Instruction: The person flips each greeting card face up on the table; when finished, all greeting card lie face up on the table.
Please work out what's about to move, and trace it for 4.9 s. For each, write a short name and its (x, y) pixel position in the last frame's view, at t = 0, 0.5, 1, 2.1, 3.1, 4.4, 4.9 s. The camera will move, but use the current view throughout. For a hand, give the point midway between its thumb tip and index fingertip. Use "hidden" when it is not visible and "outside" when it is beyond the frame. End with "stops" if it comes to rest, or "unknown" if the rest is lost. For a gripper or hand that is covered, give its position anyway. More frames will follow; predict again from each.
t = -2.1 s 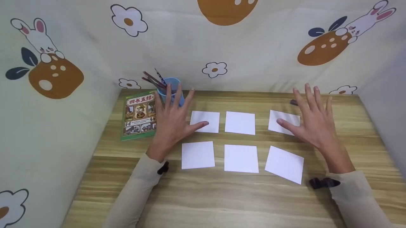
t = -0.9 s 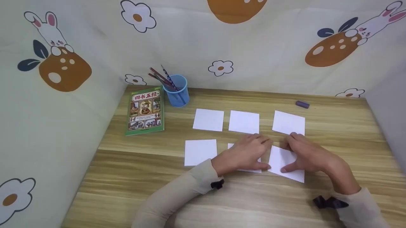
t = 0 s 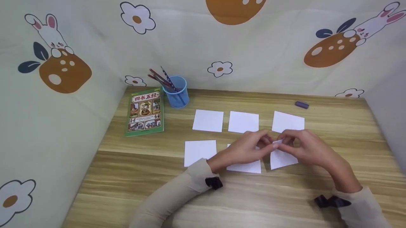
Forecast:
left hand: (273, 146) (272, 141) (267, 154) (270, 167) (235, 150) (230, 158) (233, 153)
right hand: (275, 148) (286, 148) (282, 151) (283, 151) (254, 151) (244, 155) (245, 150)

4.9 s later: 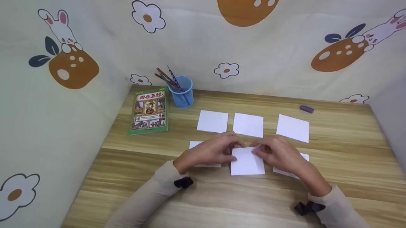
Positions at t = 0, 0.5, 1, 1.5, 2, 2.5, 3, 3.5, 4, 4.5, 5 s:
plum blossom greeting card: (205, 154) (205, 154) (205, 154) (205, 154) (205, 154) (205, 154) (205, 154) (205, 155) (204, 155) (208, 143) (213, 149)
left hand: (238, 155) (243, 145) (242, 150) (233, 151) (234, 151) (234, 152) (216, 150) (200, 156) (198, 155) (201, 144) (209, 149)
right hand: (250, 152) (253, 145) (250, 151) (252, 151) (253, 151) (251, 147) (229, 151) (214, 155) (213, 157) (213, 144) (217, 142)

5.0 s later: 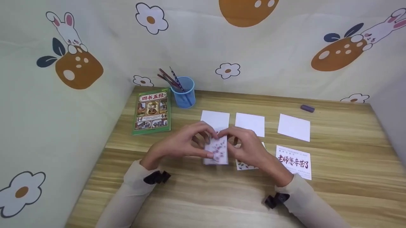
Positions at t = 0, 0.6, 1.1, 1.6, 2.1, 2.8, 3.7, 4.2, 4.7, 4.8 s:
plum blossom greeting card: (216, 148) (210, 147) (208, 155) (208, 154) stops
left hand: (212, 147) (201, 142) (198, 151) (196, 149) (207, 139) (261, 132) (279, 133) (280, 129) (278, 125) (278, 124)
right hand: (220, 141) (214, 140) (214, 154) (214, 156) (221, 150) (299, 123) (299, 127) (299, 127) (299, 124) (298, 123)

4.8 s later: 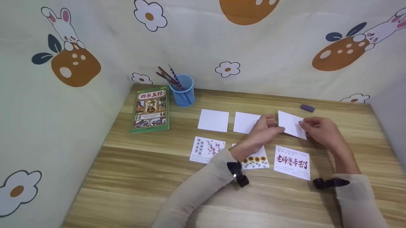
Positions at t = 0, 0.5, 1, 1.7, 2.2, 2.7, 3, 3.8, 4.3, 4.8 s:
left hand: (278, 124) (284, 126) (284, 134) (278, 128) (275, 126) (275, 121) (256, 116) (235, 120) (234, 127) (233, 115)
right hand: (298, 123) (292, 112) (295, 111) (301, 113) (295, 127) (292, 123) (272, 125) (259, 128) (259, 128) (257, 123)

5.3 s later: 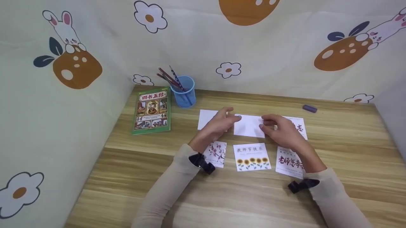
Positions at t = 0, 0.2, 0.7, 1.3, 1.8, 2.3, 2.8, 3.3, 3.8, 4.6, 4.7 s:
pink carnation greeting card: (249, 126) (251, 126) (255, 122) (257, 120) (255, 120) (251, 121) stops
left hand: (235, 114) (237, 116) (240, 111) (253, 122) (242, 119) (238, 116) (235, 113) (235, 112) (221, 112) (201, 112) (201, 112)
right hand: (258, 124) (259, 124) (259, 124) (258, 112) (261, 114) (260, 120) (257, 123) (251, 125) (231, 132) (223, 137) (223, 137)

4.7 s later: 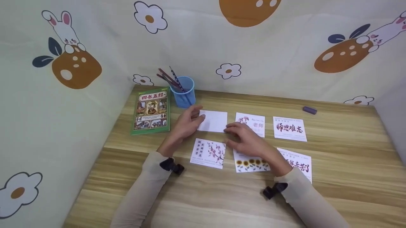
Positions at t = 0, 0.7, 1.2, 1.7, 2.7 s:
white greeting card with red calligraphy 桃李满天下: (212, 122) (221, 116) (227, 116) (218, 117) (214, 124)
left hand: (201, 113) (210, 115) (222, 123) (207, 118) (209, 128)
right hand: (222, 138) (223, 125) (232, 116) (230, 121) (222, 136)

